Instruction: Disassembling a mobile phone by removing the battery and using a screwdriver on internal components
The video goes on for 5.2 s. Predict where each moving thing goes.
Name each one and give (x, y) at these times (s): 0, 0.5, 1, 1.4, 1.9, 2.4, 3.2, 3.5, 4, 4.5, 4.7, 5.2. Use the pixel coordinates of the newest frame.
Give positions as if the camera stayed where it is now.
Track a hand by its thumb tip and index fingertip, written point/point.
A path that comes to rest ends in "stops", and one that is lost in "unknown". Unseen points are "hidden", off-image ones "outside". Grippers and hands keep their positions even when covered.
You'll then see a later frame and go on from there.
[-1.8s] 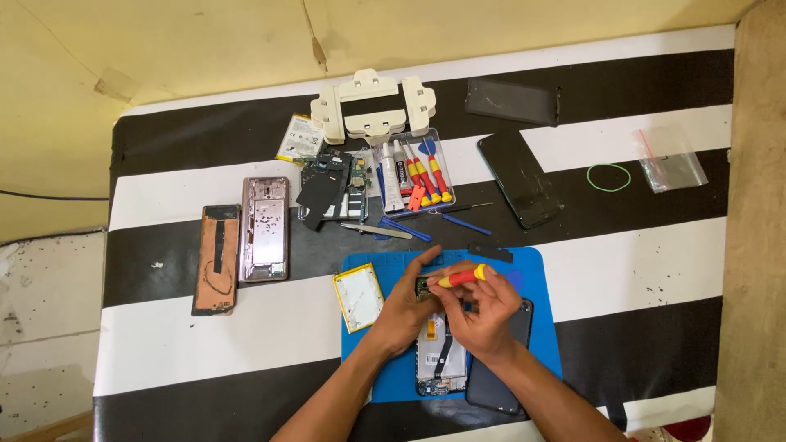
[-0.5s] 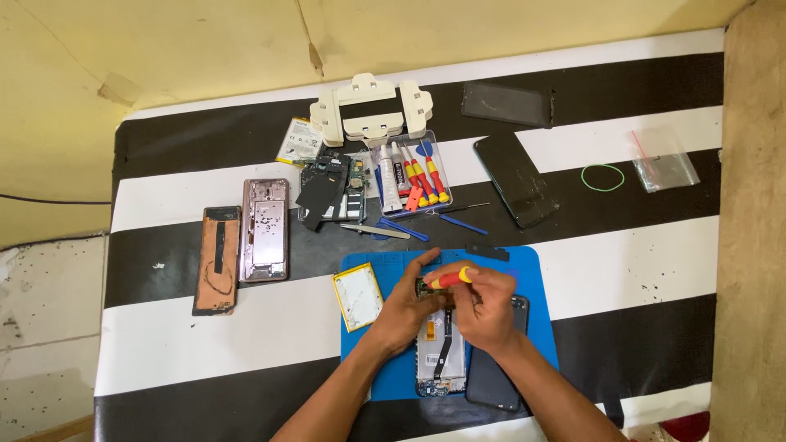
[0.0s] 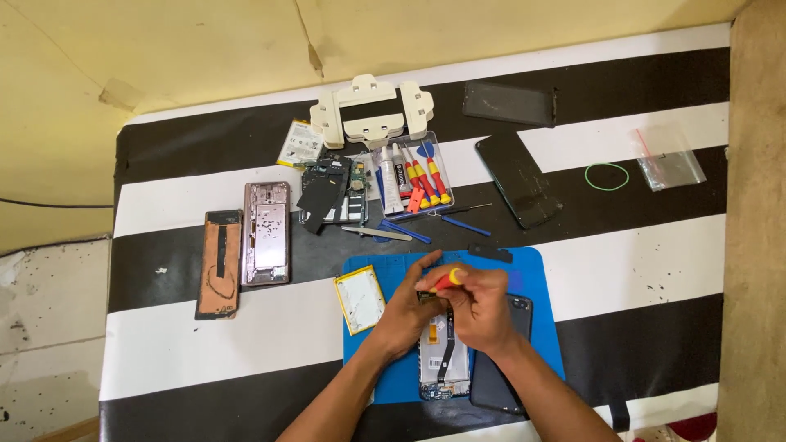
red and yellow screwdriver: (446, 281) (444, 277) (446, 275) (441, 279) (440, 278) (445, 280) (446, 279) (445, 280) (451, 272) (454, 266) (451, 267) (442, 283)
right hand: (437, 282)/(449, 265) (434, 286)/(457, 259) (435, 285)/(459, 256) (431, 288)/(447, 261) (431, 293)/(447, 264) (434, 292)/(454, 263) (435, 287)/(454, 267) (437, 281)/(452, 263) (433, 290)/(468, 255) (447, 282)/(478, 243) (444, 284)/(471, 246) (433, 293)/(449, 269)

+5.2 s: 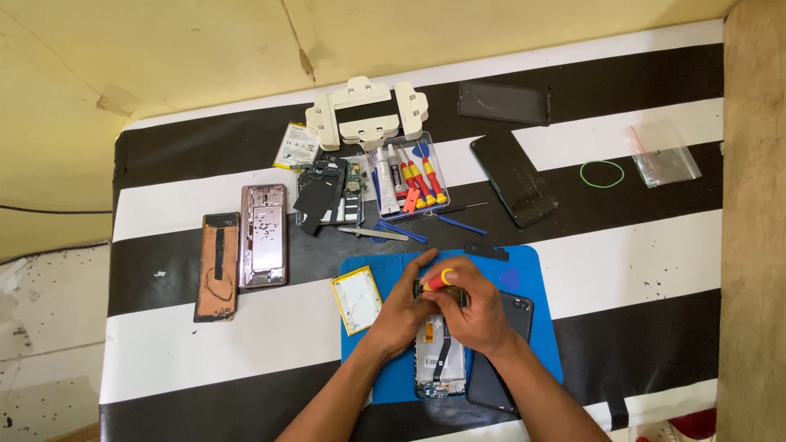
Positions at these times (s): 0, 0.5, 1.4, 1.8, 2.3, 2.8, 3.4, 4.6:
red and yellow screwdriver: (437, 281) (441, 278) (443, 267) (448, 260) (458, 259) (456, 272) (461, 276) (461, 262)
right hand: (429, 292)/(444, 267) (427, 295)/(451, 265) (429, 282)/(459, 246) (435, 279)/(468, 236) (441, 283)/(485, 233) (438, 287)/(478, 247) (442, 288)/(486, 263) (446, 278)/(486, 242)

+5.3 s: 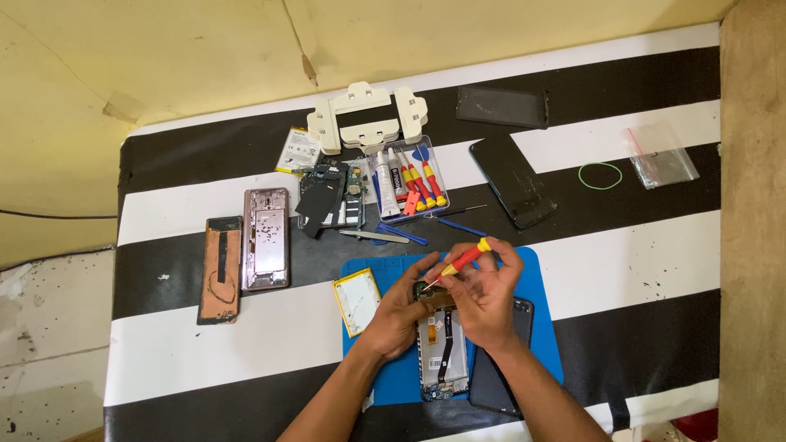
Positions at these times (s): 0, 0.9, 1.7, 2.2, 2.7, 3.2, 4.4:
red and yellow screwdriver: (463, 259) (443, 313) (442, 316) (485, 282) (496, 269) (516, 278) (537, 252)
opened phone with exposed circuit board: (442, 341) (444, 345) (444, 350) (442, 349) (420, 335) (414, 329) (426, 339)
left hand: (435, 315)/(437, 256) (440, 320)/(443, 257) (448, 328)/(451, 257) (439, 325)/(448, 265) (413, 312)/(430, 253) (400, 307)/(424, 252) (420, 308)/(441, 258)
right hand: (445, 277)/(487, 238) (440, 306)/(425, 294) (441, 312)/(437, 298) (464, 283)/(466, 271) (497, 273)/(487, 257) (510, 283)/(502, 271) (537, 248)/(515, 253)

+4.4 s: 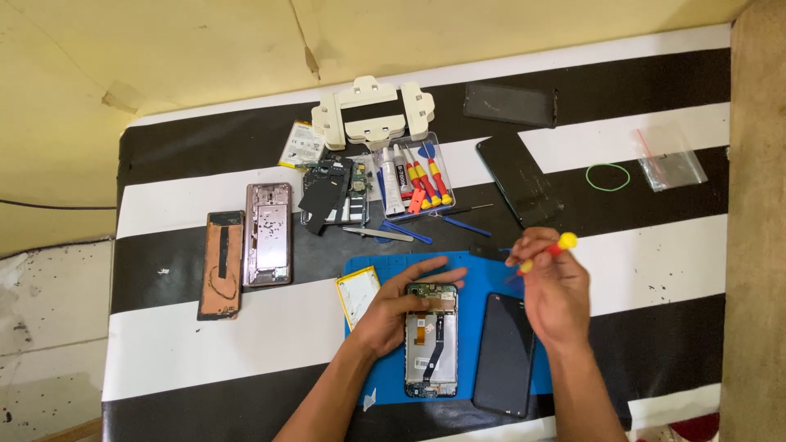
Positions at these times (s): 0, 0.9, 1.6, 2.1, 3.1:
red and yellow screwdriver: (545, 254) (482, 281) (482, 285) (477, 285) (467, 287)
right hand: (546, 250)/(523, 255) (470, 283)/(495, 260) (462, 285)/(490, 266) (468, 296)/(455, 300) (457, 288)/(469, 268)

